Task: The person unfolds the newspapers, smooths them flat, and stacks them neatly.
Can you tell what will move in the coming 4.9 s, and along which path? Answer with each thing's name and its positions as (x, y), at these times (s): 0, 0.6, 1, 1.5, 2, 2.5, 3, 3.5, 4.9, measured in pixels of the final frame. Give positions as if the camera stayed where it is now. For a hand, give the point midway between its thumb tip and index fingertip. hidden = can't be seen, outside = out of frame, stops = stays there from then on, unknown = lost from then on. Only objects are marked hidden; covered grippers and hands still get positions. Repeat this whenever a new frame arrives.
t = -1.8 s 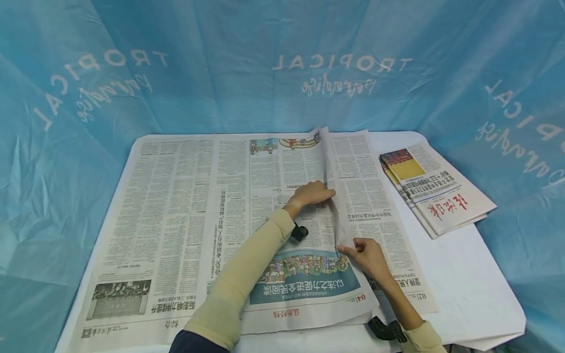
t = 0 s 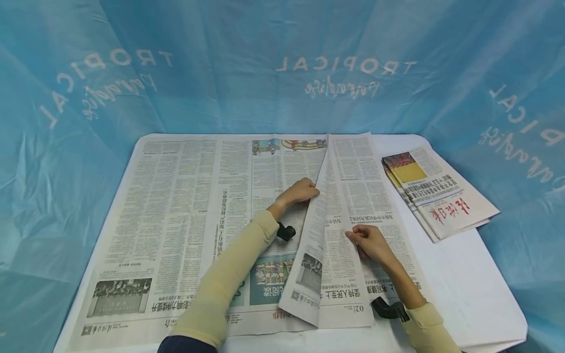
large open newspaper: (287, 226) (289, 226) (287, 227) (282, 226) (269, 226) (262, 227) (257, 226) (254, 229) (262, 226)
left hand: (313, 194) (273, 191) (247, 196) (219, 203) (194, 208) (175, 212) (159, 213) unknown
right hand: (349, 237) (349, 238) (349, 238) (349, 238) (349, 238) (350, 238) (356, 237) (366, 237) (407, 236)

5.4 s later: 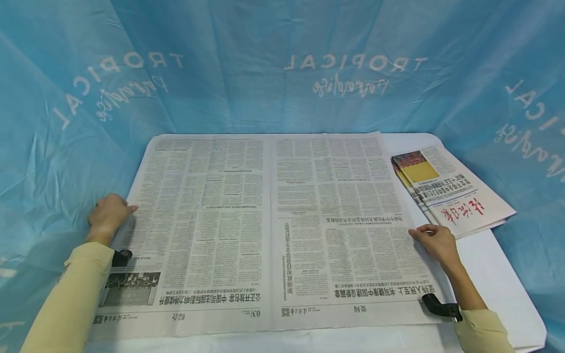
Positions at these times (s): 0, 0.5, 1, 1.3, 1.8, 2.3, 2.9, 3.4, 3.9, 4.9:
left hand: (129, 209) (129, 208) (129, 209) (128, 211) (128, 212) (145, 207) (222, 201) (257, 205) (277, 211) (302, 214)
right hand: (416, 235) (416, 233) (417, 233) (418, 234) (416, 235) (416, 229) (416, 219) (428, 217) (434, 218) (441, 217)

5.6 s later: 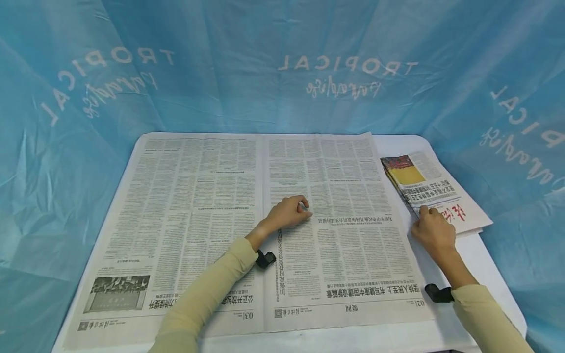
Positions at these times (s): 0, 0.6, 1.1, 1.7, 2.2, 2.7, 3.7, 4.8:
folded newspaper with red masthead: (435, 192) (420, 203) (393, 209) (367, 210) (352, 208) (339, 206) (317, 202) (293, 202)
left hand: (311, 212) (310, 212) (310, 212) (310, 212) (309, 212) (306, 210) (286, 208) (263, 208)
right hand: (423, 220) (397, 227) (370, 235) (343, 239) (325, 237) (311, 235) (289, 231) (302, 215)

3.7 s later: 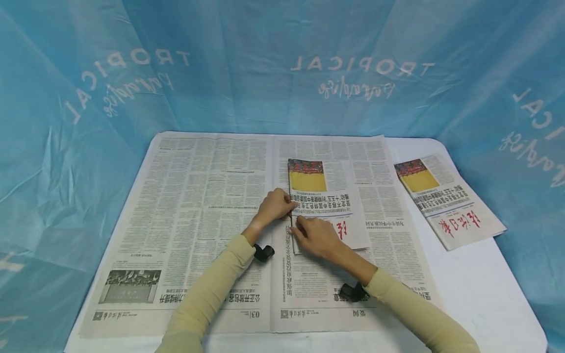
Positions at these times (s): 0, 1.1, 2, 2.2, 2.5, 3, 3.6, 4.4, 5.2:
folded newspaper with red masthead: (327, 204) (302, 204) (295, 205) (296, 205) (295, 205) (296, 206) (294, 208) (295, 208) (294, 213)
left hand: (295, 209) (272, 208) (267, 179) (271, 170) (272, 165) (272, 165) (272, 169) stops
right hand: (297, 232) (311, 216) (319, 217) stops

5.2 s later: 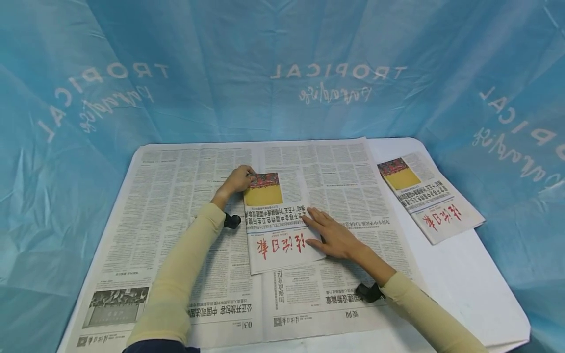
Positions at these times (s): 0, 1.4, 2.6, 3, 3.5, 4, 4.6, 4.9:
folded newspaper with red masthead: (282, 218) (277, 217) (278, 218) (277, 219) (261, 225) (252, 229) (259, 233) (262, 233)
left hand: (256, 176) (252, 178) (264, 175) (251, 177) (229, 200) (206, 203) stops
right hand: (306, 229) (305, 222) (303, 223) (301, 226) (300, 227) (303, 228) (319, 231) (323, 233)

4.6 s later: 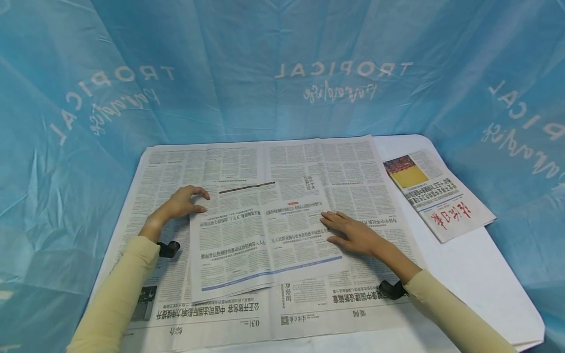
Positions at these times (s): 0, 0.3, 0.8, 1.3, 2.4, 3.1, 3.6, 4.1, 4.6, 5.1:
left hand: (208, 205) (209, 206) (207, 209) (205, 213) (212, 216) (215, 215) (215, 210) (214, 213) (211, 212) (205, 206)
right hand: (324, 230) (329, 232) (332, 229) (325, 210) (326, 215) (327, 211) (322, 215) (321, 211) (326, 209) (328, 198)

